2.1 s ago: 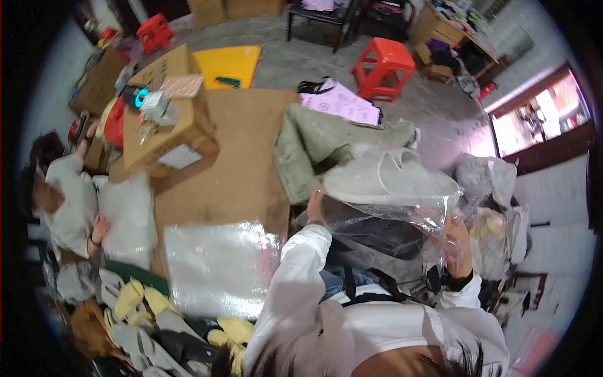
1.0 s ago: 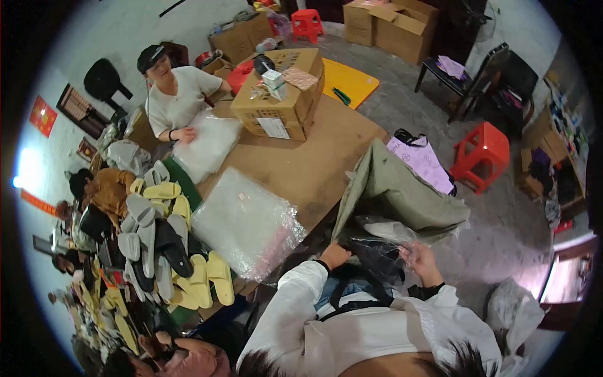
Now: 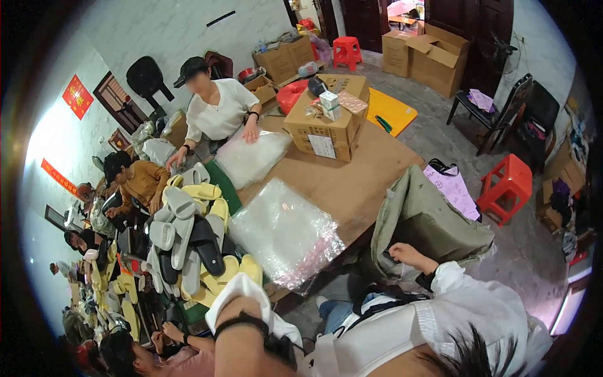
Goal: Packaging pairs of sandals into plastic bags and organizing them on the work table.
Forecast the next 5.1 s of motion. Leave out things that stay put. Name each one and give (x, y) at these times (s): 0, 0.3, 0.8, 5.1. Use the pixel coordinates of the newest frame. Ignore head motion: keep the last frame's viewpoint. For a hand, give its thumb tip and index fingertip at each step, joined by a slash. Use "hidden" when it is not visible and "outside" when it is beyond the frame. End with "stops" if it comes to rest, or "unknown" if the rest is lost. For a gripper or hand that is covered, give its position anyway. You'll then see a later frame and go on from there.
green woven sack: (424, 226) (439, 204) stops
left hand: (219, 340)/(242, 343) outside (209, 282)/(222, 283) (146, 284)/(124, 266)
right hand: (391, 253)/(390, 253) (337, 250)/(337, 250) (279, 247)/(278, 243) unknown

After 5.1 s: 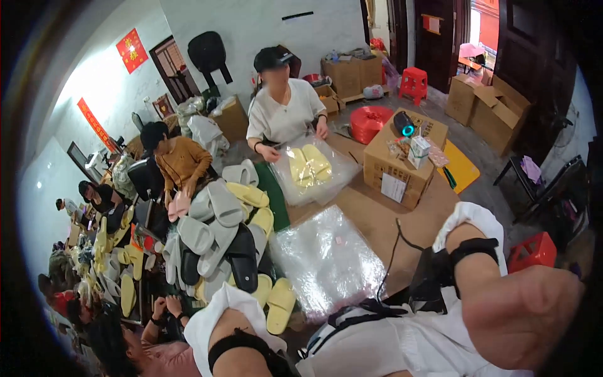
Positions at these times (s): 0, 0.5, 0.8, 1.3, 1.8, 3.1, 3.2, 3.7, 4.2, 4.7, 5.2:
light grey sandal: (224, 203) (224, 203) (224, 203) (224, 203) (224, 203) (201, 229) (199, 231) (251, 203) (338, 246) (343, 264) (347, 263)
light grey sandal: hidden hidden hidden hidden hidden (231, 239) (227, 239) (292, 236) (376, 250) (378, 274) (370, 269)
left hand: outside (181, 331)/(174, 310) (254, 339)/(225, 334) (305, 335)/(313, 347) (309, 321)/(294, 304) (211, 240)/(206, 246) (210, 239)/(208, 244) (258, 246)/(242, 225) (329, 283)/(325, 267) (323, 298)/(318, 292) (327, 317)/(328, 307)

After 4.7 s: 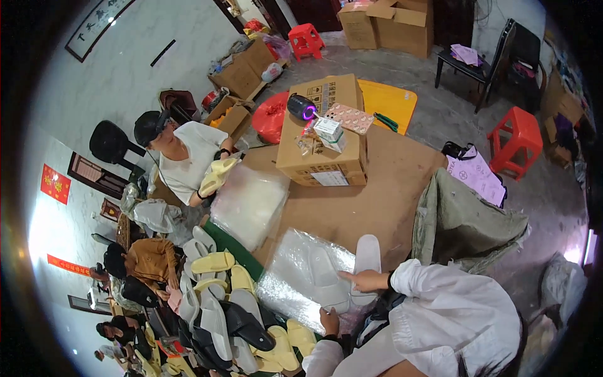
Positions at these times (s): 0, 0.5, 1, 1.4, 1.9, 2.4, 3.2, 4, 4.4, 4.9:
light grey sandal: (327, 280) (330, 281) (340, 294) (345, 292) (337, 288) (353, 268) (361, 285) (344, 298) (337, 288) (322, 285)
light grey sandal: (367, 267) (357, 264) (345, 264) (350, 265) (343, 258) (360, 251) (367, 247) (356, 265) (348, 254) (331, 249)
clear plastic bag: (301, 278) (301, 278) (301, 278) (301, 278) (301, 278) (307, 289) (299, 291) (305, 293) (307, 295) (302, 298)
left hand: (334, 309)/(327, 306) (349, 322)/(344, 313) (351, 308)/(340, 298) (352, 316)/(336, 307) (349, 314)/(342, 303) (337, 303)/(334, 296) (329, 287)/(325, 279) (342, 294)/(338, 278) (352, 293)/(348, 278) (362, 294)/(360, 282)
right hand: (355, 289)/(342, 270) (346, 294)/(342, 284) (334, 281)/(339, 276) (353, 290)/(349, 280) (347, 275)/(345, 270) (356, 253)/(352, 256) (372, 260)/(363, 256) (360, 284)/(353, 279) (352, 273)/(352, 269) (346, 265)/(348, 260)

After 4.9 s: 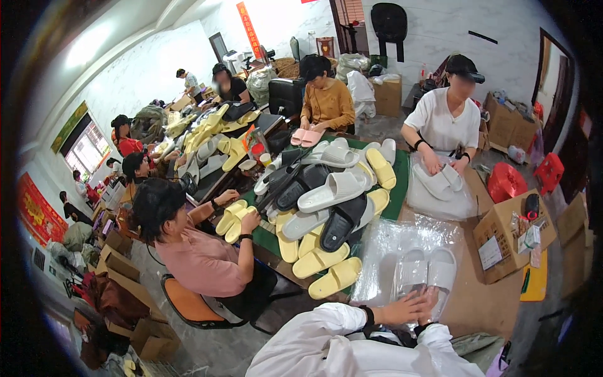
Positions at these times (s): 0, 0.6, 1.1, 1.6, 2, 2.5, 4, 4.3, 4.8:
light grey sandal: (410, 281) (403, 266) (385, 280) (381, 272) (399, 283) (400, 291) (453, 298) stops
light grey sandal: (441, 278) (433, 261) (405, 267) (400, 261) (426, 271) (424, 282) (478, 295) stops
clear plastic bag: (410, 269) (405, 268) (398, 280) (399, 275) (411, 287) (405, 297) (465, 299) stops
left hand: (413, 319)/(431, 313) (425, 315)/(443, 303) (425, 268)/(434, 253) (431, 254)/(437, 245) (441, 282)/(448, 269) (440, 302)/(448, 293) (375, 306)/(378, 298) (374, 306)/(377, 298) (375, 296)/(379, 286)
right hand: (429, 295)/(432, 296) (421, 264)/(424, 267) (420, 282)/(427, 268) (443, 291)/(433, 298) (457, 277)/(443, 274) (455, 289)/(440, 287) (474, 319)/(476, 316) (476, 315)/(478, 314) (415, 304)/(420, 295)

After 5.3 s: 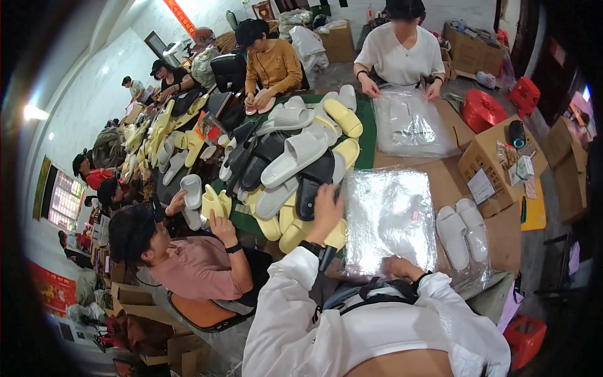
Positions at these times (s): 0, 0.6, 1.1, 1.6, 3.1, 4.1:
light grey sandal: (295, 157) (304, 154) (327, 129) (345, 122) (416, 210) (399, 234)
light grey sandal: hidden hidden (315, 114) (331, 105) (413, 181) (362, 205)
left hand: (339, 198)/(333, 186) (290, 174)/(276, 170) (311, 157)/(313, 149) (325, 158)/(322, 139) (381, 242)/(383, 217) (371, 236)/(372, 226)
right hand: (385, 271)/(385, 266) (388, 272)/(390, 257) (390, 271)/(391, 255) (392, 273)/(392, 257) (406, 244)/(412, 225) (412, 262)/(405, 237)

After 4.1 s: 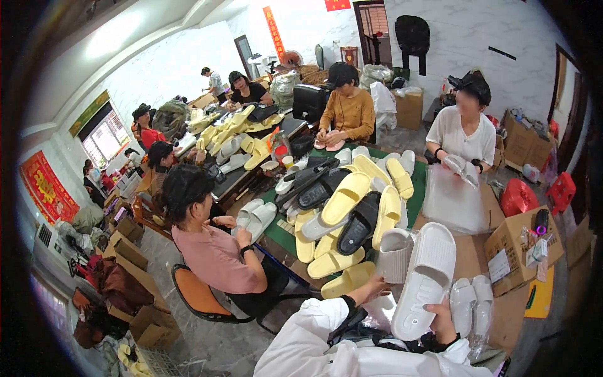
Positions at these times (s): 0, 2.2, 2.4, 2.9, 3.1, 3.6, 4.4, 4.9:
light grey sandal: (424, 281) (431, 294) (430, 291) (441, 288) (447, 291) (457, 306) (444, 304) (444, 308)
light grey sandal: (395, 255) (399, 293) (398, 293) (417, 290) (426, 293) (437, 311) (430, 311) (430, 315)
clear plastic bag: (384, 306) (384, 306) (384, 306) (384, 306) (384, 306) (384, 306) (409, 272) (410, 275)
left hand: (393, 285)/(396, 277) (388, 311)/(389, 307) (387, 312)/(389, 308) (390, 314)/(400, 309) (393, 318)/(407, 317) (397, 319)/(407, 305) (392, 314)/(404, 296) (395, 310)/(400, 304)
right hand: (428, 307)/(427, 286) (408, 303)/(407, 298) (404, 304)/(408, 295) (424, 299)/(427, 294) (437, 302)/(438, 295) (446, 319)/(446, 312) stops

